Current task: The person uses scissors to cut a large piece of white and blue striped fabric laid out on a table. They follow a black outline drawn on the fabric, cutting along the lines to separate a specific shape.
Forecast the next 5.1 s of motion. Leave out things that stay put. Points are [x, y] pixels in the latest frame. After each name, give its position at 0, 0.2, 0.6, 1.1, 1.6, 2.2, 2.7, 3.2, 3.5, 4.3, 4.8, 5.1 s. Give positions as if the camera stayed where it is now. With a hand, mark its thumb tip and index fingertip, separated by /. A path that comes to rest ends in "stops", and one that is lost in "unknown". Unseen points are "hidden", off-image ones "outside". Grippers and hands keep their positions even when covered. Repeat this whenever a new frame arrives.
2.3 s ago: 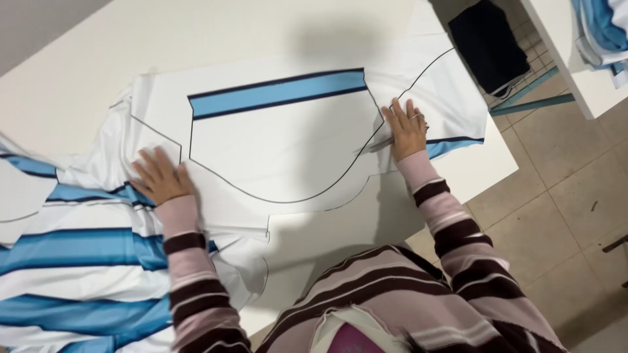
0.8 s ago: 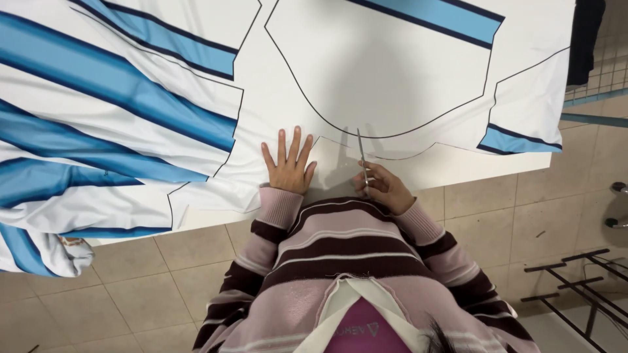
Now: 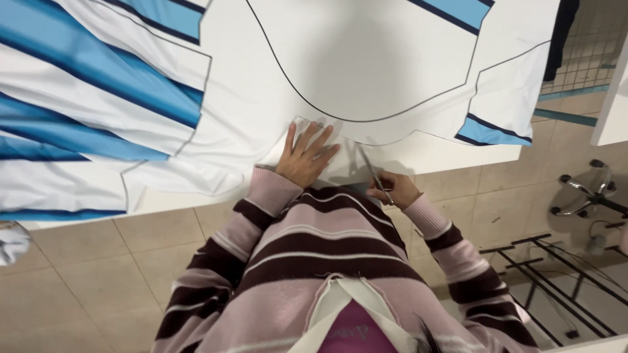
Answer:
metal scissors: [374, 174] [386, 175] [390, 157] [374, 153] [371, 148] [372, 144] [366, 143] [365, 134] [360, 131] [359, 117] stops
white and blue striped fabric: [221, 88] [226, 92] [254, 92] [266, 105] [270, 103] [272, 104] [272, 102] [272, 100] [275, 97] [280, 91] stops
left hand: [326, 163]/[338, 144] [324, 156]/[331, 137] [332, 152]/[324, 134] [330, 147]/[331, 140] [336, 147]/[339, 139] [338, 147]/[341, 139] [338, 147]/[342, 138] [341, 149]/[344, 138] stops
right hand: [369, 193]/[373, 189] [384, 193]/[386, 188] [389, 179]/[398, 173] [377, 173]/[390, 171] [372, 169]/[386, 168] [371, 166]/[388, 164] [363, 165]/[382, 166] [366, 157]/[384, 154] [358, 151]/[380, 151] [361, 139]/[381, 134] [359, 135]/[379, 130] [360, 136]/[377, 131]

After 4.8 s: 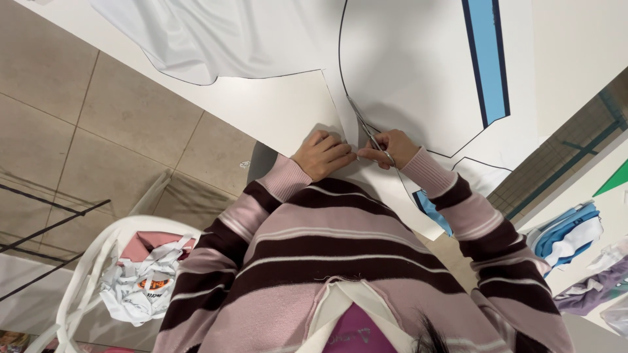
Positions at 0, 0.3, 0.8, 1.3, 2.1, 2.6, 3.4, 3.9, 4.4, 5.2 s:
metal scissors: [368, 131] [368, 132] [365, 125] [365, 124] [363, 117] [363, 116] [359, 139] [345, 133] [348, 122] [349, 123]
white and blue striped fabric: [319, 54] [317, 54] [321, 55] [320, 56] [316, 51] [317, 52] [302, 47] [274, 36] [277, 38] [276, 41]
left hand: [341, 159]/[354, 152] [341, 159]/[354, 153] [342, 163]/[352, 159] [343, 164]/[354, 159] [340, 170]/[352, 164] [342, 170]/[352, 166] [253, 95]/[244, 79] [321, 99]/[320, 92] [326, 112]/[333, 103] [324, 114]/[334, 102]
right hand: [359, 154]/[375, 159] [358, 155]/[374, 159] [353, 145]/[365, 155] [353, 144]/[365, 152] [350, 134]/[358, 144] [349, 133]/[356, 143] [347, 159]/[352, 164] [338, 149]/[337, 157] [336, 140]/[338, 148] [334, 142]/[340, 150]

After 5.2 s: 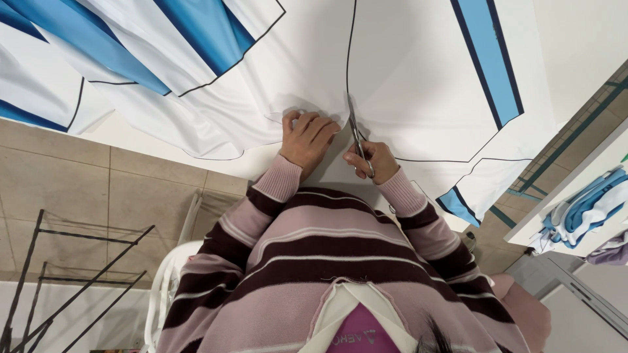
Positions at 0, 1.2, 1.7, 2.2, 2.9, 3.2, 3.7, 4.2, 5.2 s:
metal scissors: [356, 135] [359, 122] [361, 123] [365, 106] [365, 104] [365, 104] [371, 90] [370, 88] [374, 73]
white and blue striped fabric: [275, 78] [278, 75] [281, 74] [283, 71] [282, 71] [282, 70] [286, 68] [287, 66] [284, 59]
right hand: [344, 156]/[351, 162] [344, 140]/[353, 150] [345, 141]/[356, 151] [353, 119]/[350, 134] [350, 120]/[353, 134] [349, 120]/[354, 134] [358, 102]/[358, 121] [356, 102]/[356, 118] [357, 85]/[361, 107]

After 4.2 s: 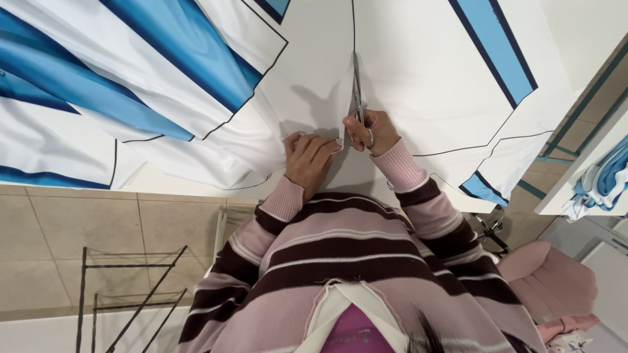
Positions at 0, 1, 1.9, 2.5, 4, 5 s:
metal scissors: [359, 102] [359, 87] [366, 76] [368, 76] [374, 155] [350, 114]
white and blue striped fabric: [275, 96] [270, 90] [270, 88] [274, 85] [242, 78] [237, 64]
left hand: [331, 151]/[336, 145] [329, 154]/[337, 147] [332, 156]/[337, 149] [329, 150]/[326, 146] [334, 115]/[328, 100] [333, 112]/[329, 107]
right hand: [346, 118]/[350, 132] [344, 103]/[353, 122] [350, 89]/[361, 112] [354, 94]/[359, 113] [371, 160]/[366, 151] [339, 130]/[342, 139]

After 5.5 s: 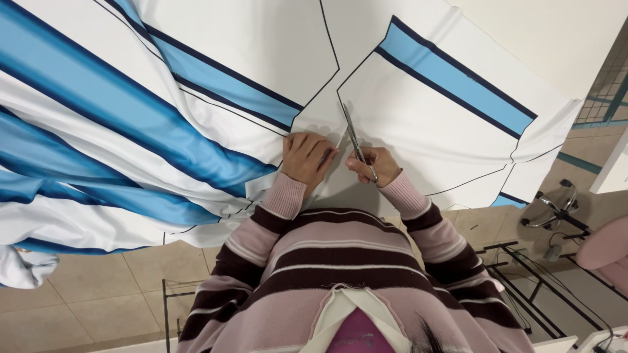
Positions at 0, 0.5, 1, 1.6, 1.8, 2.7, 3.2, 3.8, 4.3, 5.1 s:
metal scissors: [356, 144] [358, 145] [357, 135] [358, 135] [359, 135] [355, 124] [460, 162] outside [450, 21] [441, 89]
white and blue striped fabric: [245, 127] [245, 127] [247, 127] [246, 127] [246, 127] [242, 125] [236, 106] [214, 51] [192, 59] [183, 89]
left hand: [335, 151]/[330, 146] [336, 151]/[331, 147] [337, 154]/[332, 149] [337, 154]/[333, 151] [338, 155]/[334, 152] [338, 155]/[334, 151] [302, 54]/[306, 6] [217, 13]/outside [201, 39]/[157, 8] [304, 124]/[293, 84]
right hand: [347, 162]/[352, 167] [347, 166]/[358, 171] [347, 155]/[354, 160] [345, 155]/[357, 160] [347, 156]/[359, 161] [342, 146]/[358, 153] [459, 148]/[484, 136] [470, 9]/outside [432, 29]/outside [428, 96]/[451, 76]

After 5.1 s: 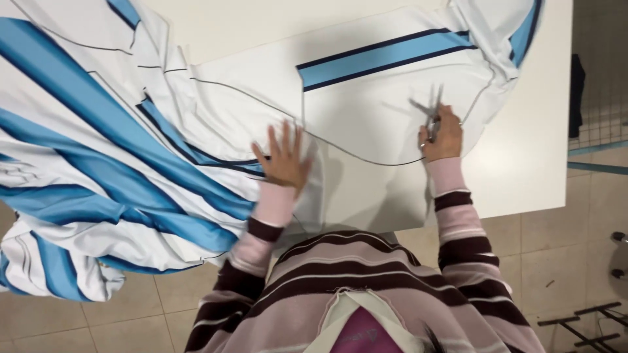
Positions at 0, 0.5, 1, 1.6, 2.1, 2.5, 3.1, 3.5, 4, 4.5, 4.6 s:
metal scissors: [434, 120] [392, 149] [385, 160] [354, 195] [336, 169] [335, 165] [337, 165] [338, 158] [339, 160] [339, 152] [339, 150]
white and blue striped fabric: [216, 137] [214, 157] [209, 166] [220, 159] [223, 145] stops
left hand: [311, 160]/[299, 127] [314, 193]/[306, 172] [255, 135]/[231, 108] [320, 176]/[314, 173] [312, 171]/[306, 167] stops
right hand: [425, 128]/[439, 106] [378, 161]/[389, 141] [373, 165]/[388, 145] [350, 210]/[351, 204] [325, 179]/[328, 188] [321, 174]/[326, 183] [322, 177]/[328, 185] [324, 167]/[328, 179] [322, 170]/[329, 181] [323, 164]/[330, 177] [322, 162]/[330, 175]

